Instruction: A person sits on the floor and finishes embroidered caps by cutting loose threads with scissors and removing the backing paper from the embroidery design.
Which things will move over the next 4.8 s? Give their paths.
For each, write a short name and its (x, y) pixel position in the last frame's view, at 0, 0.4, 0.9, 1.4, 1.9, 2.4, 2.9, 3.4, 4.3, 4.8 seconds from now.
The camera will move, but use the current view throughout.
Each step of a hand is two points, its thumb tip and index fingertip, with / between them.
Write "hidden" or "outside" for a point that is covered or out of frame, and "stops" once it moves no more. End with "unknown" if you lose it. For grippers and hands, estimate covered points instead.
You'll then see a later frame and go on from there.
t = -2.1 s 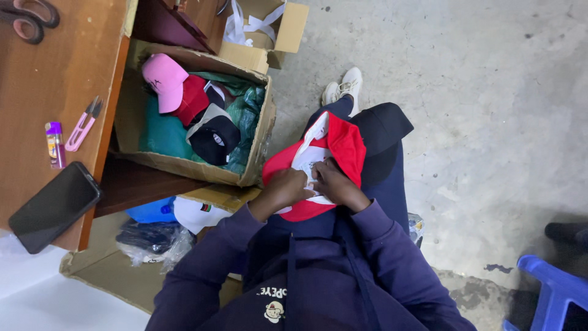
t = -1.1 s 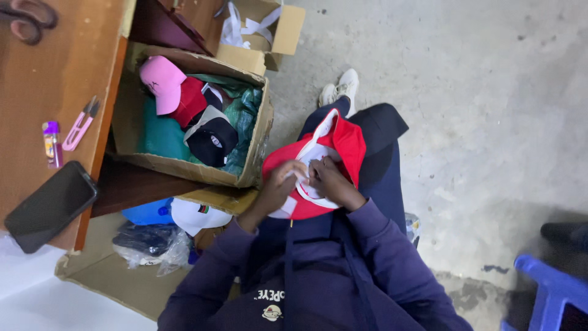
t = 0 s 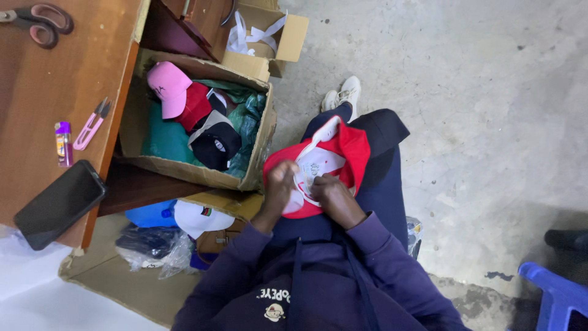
red cap with farm logo: (319, 167) (319, 164) (321, 162) (322, 163) (310, 156) (302, 142) (289, 142) (290, 150) (288, 161) (291, 163)
white backing paper: (308, 173) (309, 167) (306, 171) (306, 170) (295, 163) (296, 151) (298, 157) (312, 162) (307, 168) (300, 166)
left hand: (302, 174)/(304, 178) (301, 173)/(298, 159) (300, 169)/(302, 158) (307, 175)/(301, 170) (287, 160)/(290, 163) (298, 165)/(293, 164) (301, 170)/(302, 170) (307, 173)/(312, 174) (317, 175)/(319, 171) (306, 176)/(315, 176)
right hand: (311, 199)/(314, 200) (316, 189)/(318, 170) (310, 182)/(309, 161) (309, 167)/(308, 162) (318, 173)/(319, 170) (321, 171)/(324, 177) (324, 182)/(330, 187) (330, 182)/(337, 186) (312, 167)/(331, 128) (311, 164)/(325, 145)

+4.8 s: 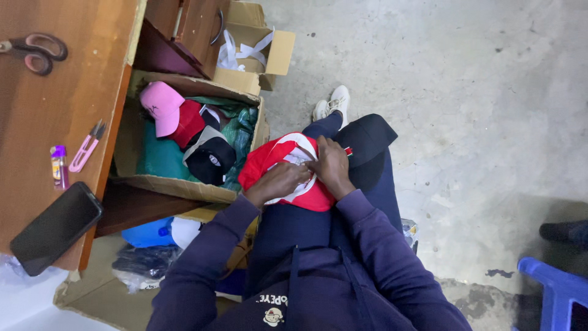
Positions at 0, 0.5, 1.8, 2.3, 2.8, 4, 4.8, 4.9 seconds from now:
red cap with farm logo: (287, 170) (286, 174) (283, 184) (289, 182) (292, 180) (303, 170) (297, 171) (307, 172)
white backing paper: (296, 173) (294, 180) (285, 192) (285, 191) (275, 200) (269, 186) (311, 240) (319, 249)
left hand: (302, 182)/(311, 182) (303, 199)/(307, 198) (287, 213)/(288, 209) (285, 196)/(288, 184) (260, 180)/(260, 175) (269, 172)/(269, 166) (259, 178)/(274, 167) (266, 176)/(287, 164)
right hand: (306, 170)/(319, 151) (302, 173)/(313, 155) (296, 185)/(313, 149) (298, 183)/(289, 155) (297, 184)/(291, 154) (332, 174)/(341, 161) (339, 181)/(335, 178) (342, 180)/(327, 178)

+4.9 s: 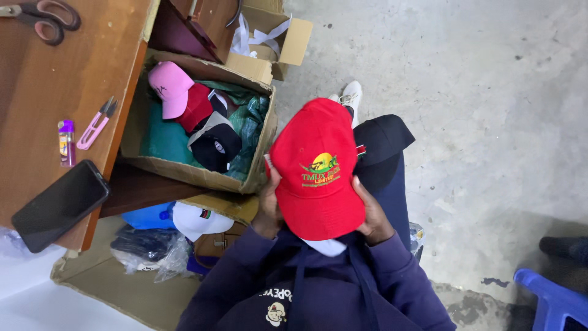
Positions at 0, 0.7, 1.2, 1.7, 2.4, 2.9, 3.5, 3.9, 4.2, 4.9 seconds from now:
red cap with farm logo: (317, 168) (353, 160) (375, 171) (347, 184) (354, 196) (350, 184) (351, 192) (351, 184) (356, 197) (352, 181)
white backing paper: (325, 246) (305, 197) (310, 189) (283, 129) (335, 153) (373, 203) (350, 158) (379, 213) (311, 159) (380, 215)
left hand: (276, 169)/(297, 158) (301, 165)/(309, 162) (295, 196)/(306, 186) (284, 134)/(285, 129) (329, 177)/(342, 163) (351, 199)/(364, 184) (346, 190)/(359, 174) (342, 195)/(349, 175) (305, 167)/(318, 149) (359, 229)/(379, 219)
right hand: (353, 179)/(337, 175) (427, 199)/(410, 176) (418, 193)/(397, 172) (364, 225)/(357, 189) (373, 197)/(359, 192) (387, 181)/(359, 186) (389, 180)/(352, 178) (400, 177)/(349, 202) (405, 186)/(352, 201) (396, 195)/(351, 188)

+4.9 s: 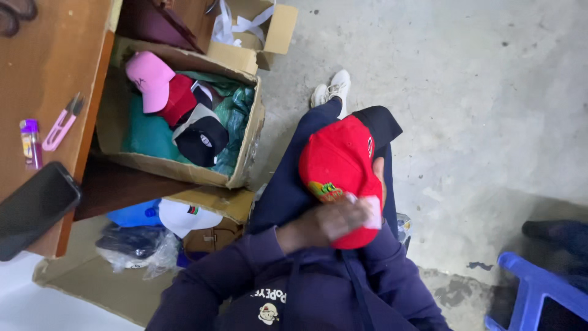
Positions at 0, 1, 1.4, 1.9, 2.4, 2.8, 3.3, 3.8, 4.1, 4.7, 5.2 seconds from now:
red cap with farm logo: (341, 177) (326, 159) (339, 151) (338, 153) (341, 152) (331, 165) (338, 153) (349, 154) (348, 155) (350, 154) (346, 151)
white backing paper: (368, 211) (268, 134) (332, 177) (308, 163) (278, 145) (268, 109) (284, 182) (297, 193) (296, 193) (296, 192) (287, 171)
left hand: (348, 226)/(368, 215) (264, 155)/(275, 132) (317, 193)/(332, 178) (295, 187)/(305, 168) (270, 165)/(282, 149) (261, 132)/(267, 111) (287, 171)/(295, 176) (307, 167)/(318, 166) (308, 168)/(318, 163) (307, 168)/(316, 163) (287, 167)/(289, 170)
right hand: (385, 190)/(340, 184) (378, 186)/(360, 166) (392, 189)/(372, 165) (356, 217)/(355, 176) (354, 218)/(355, 176) (346, 224)/(348, 185) (362, 214)/(365, 177) (366, 211)/(371, 175) (365, 214)/(370, 176) (362, 218)/(366, 178) (356, 214)/(362, 176)

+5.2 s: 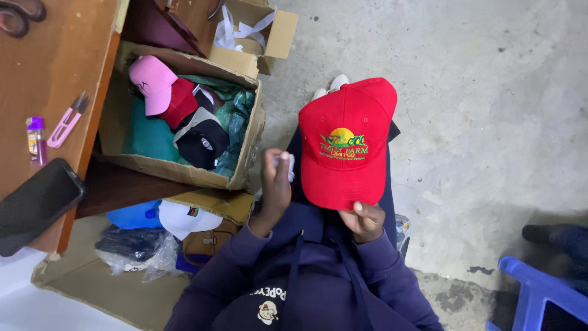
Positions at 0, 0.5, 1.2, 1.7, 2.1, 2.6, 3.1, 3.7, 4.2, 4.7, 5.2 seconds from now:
red cap with farm logo: (345, 144) (338, 156) (306, 181) (292, 175) (249, 189) (168, 257) (193, 265) stops
black cap with Kenyan flag: (393, 132) (393, 132) (393, 132) (393, 132) (393, 132) (337, 142) (356, 156) (326, 214) (355, 199) (348, 200) (342, 201)
pink thread snips: (68, 120) (68, 120) (68, 120) (68, 120) (68, 120) (68, 120) (82, 114) (215, 152) (292, 174) (318, 201) (313, 198)
white backing paper: (288, 166) (242, 126) (191, 81) (135, 41) hidden hidden hidden hidden hidden hidden hidden
left hand: (287, 163)/(289, 167) (287, 110)/(289, 100) (179, 71)/(170, 67) (180, 91)/(190, 92) (251, 181)/(241, 171) (219, 238)/(212, 226) (126, 129)/(73, 112) (301, 164)/(312, 165) (315, 174)/(305, 173) (324, 215)/(328, 195) (320, 212)/(322, 197)
right hand: (355, 212)/(361, 174) (360, 214)/(366, 174) (341, 230)/(337, 200) (332, 221)/(327, 196) (312, 203)/(302, 196) (339, 185)/(338, 158) (400, 178)/(392, 164) (381, 222)/(370, 208) (422, 212)/(383, 189) (383, 213)/(363, 192) (381, 214)/(358, 197)

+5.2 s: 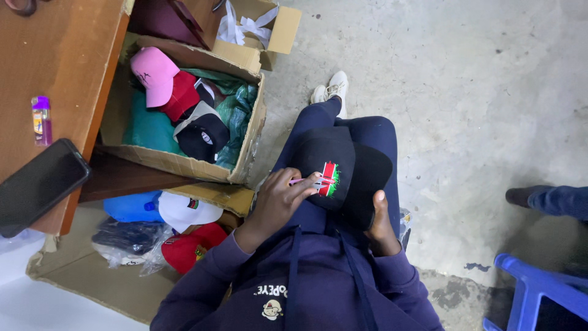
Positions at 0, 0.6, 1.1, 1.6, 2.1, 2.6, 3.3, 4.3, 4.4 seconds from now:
right hand: (375, 200)/(353, 184) (386, 189)/(357, 178) (376, 195)/(351, 183) (373, 199)/(351, 185) (384, 200)/(356, 182) (382, 203)/(353, 186) stops

